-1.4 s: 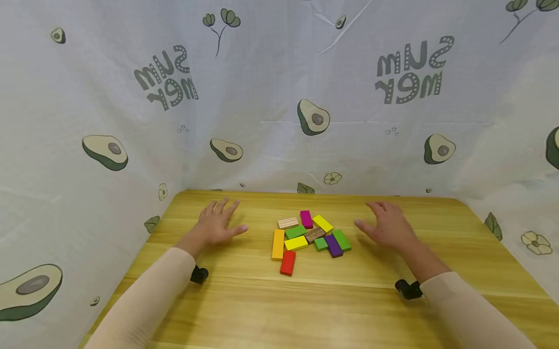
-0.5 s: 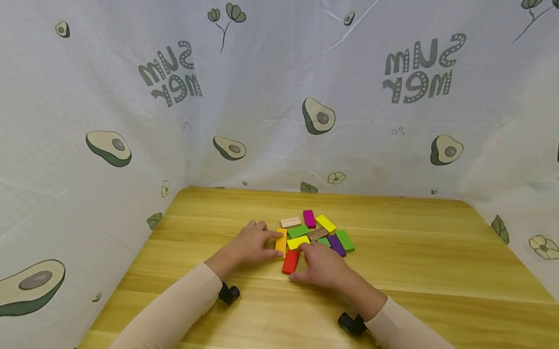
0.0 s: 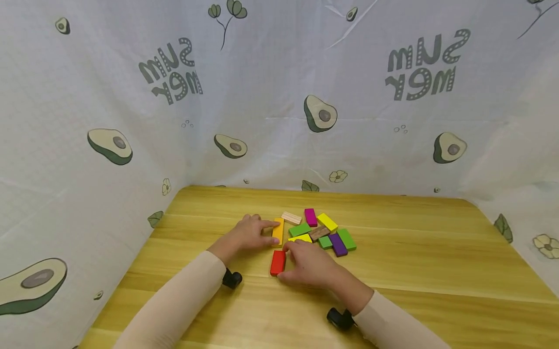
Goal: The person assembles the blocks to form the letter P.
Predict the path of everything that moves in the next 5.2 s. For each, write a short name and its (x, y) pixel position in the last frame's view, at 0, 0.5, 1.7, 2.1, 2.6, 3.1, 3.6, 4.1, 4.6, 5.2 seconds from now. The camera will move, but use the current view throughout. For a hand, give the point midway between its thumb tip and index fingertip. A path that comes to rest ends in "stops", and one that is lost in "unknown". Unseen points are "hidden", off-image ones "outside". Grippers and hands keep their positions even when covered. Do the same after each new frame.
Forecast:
pale striped wooden block: (292, 218) (292, 217) (290, 219) (290, 216) (282, 208) stops
magenta block: (311, 217) (311, 217) (311, 217) (311, 217) (311, 217) (311, 217) (311, 217) (309, 217) (297, 203) (284, 194)
right hand: (292, 268) (290, 260) (302, 221) (304, 221) (294, 209) (291, 208) (292, 207) (316, 212) (309, 208) (297, 193)

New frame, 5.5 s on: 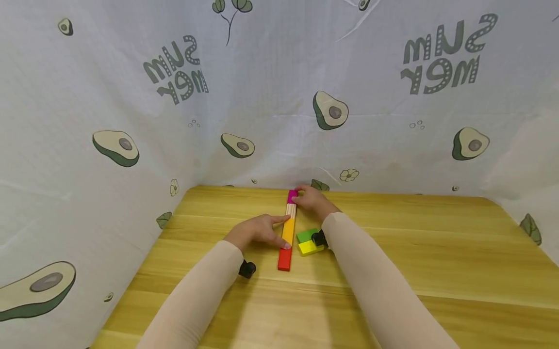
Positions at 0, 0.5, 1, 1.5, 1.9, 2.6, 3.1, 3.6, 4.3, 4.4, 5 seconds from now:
yellow block: hidden hidden hidden hidden (337, 222) (283, 280) (282, 294) (279, 287) stops
right hand: (304, 195) (303, 197) (310, 189) (336, 215) (350, 226) (295, 287) (293, 303) (283, 292) (285, 295) (285, 295) (316, 237)

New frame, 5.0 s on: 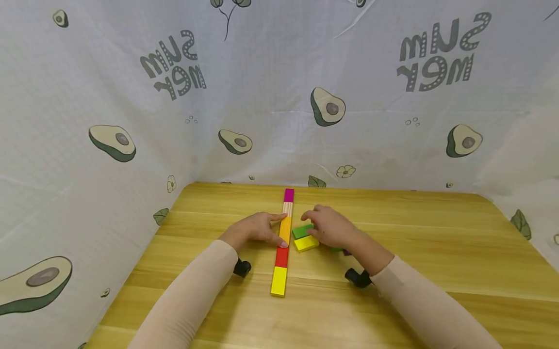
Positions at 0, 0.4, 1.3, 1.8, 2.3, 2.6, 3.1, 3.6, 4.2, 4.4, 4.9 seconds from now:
green block: (302, 231) (302, 229) (305, 191) stops
dark brown wooden block: (321, 230) (321, 230) (321, 230) (321, 230) (321, 230) (321, 230) (320, 229) (322, 211) (322, 191) stops
right hand: (313, 233) (319, 230) (323, 190) (321, 188) (319, 187) (320, 188) (333, 225) (339, 211) (340, 193) stops

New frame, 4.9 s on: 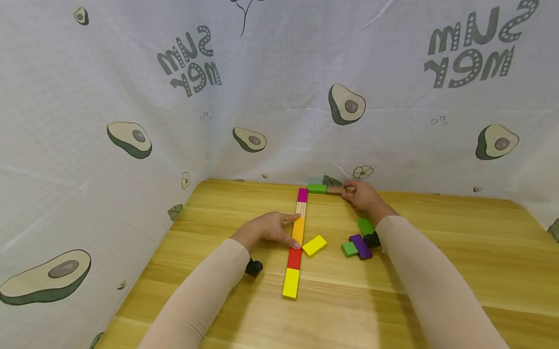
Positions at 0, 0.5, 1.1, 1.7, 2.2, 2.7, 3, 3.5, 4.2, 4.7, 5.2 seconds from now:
green block: (366, 227) (366, 227) (366, 228) (357, 208) (353, 202) stops
small green square block: (349, 249) (349, 249) (349, 249) (349, 249) (349, 249) (349, 249) (349, 249) (348, 249) (328, 226) (312, 221) (311, 220)
right hand: (355, 191) (355, 191) (380, 227) (369, 210) (366, 203) (366, 203) (367, 204) (360, 246) (340, 229) (324, 223) (322, 223)

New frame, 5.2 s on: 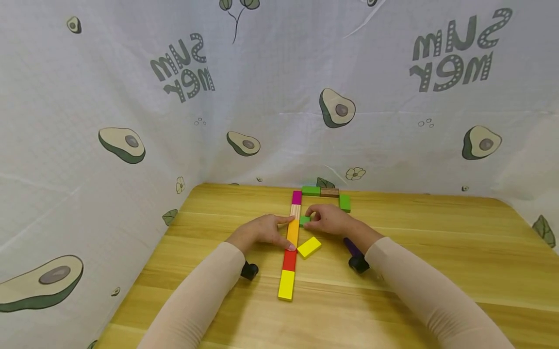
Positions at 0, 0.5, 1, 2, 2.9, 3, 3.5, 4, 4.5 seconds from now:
yellow block: (309, 247) (309, 247) (317, 245) (320, 223) stops
purple block: (353, 247) (353, 247) (353, 247) (353, 247) (356, 248) (355, 249) (349, 229) (341, 221) (340, 220)
right hand: (315, 224) (318, 233) (335, 247) (337, 227) (365, 246) (368, 250) (362, 233) (354, 226) (353, 225)

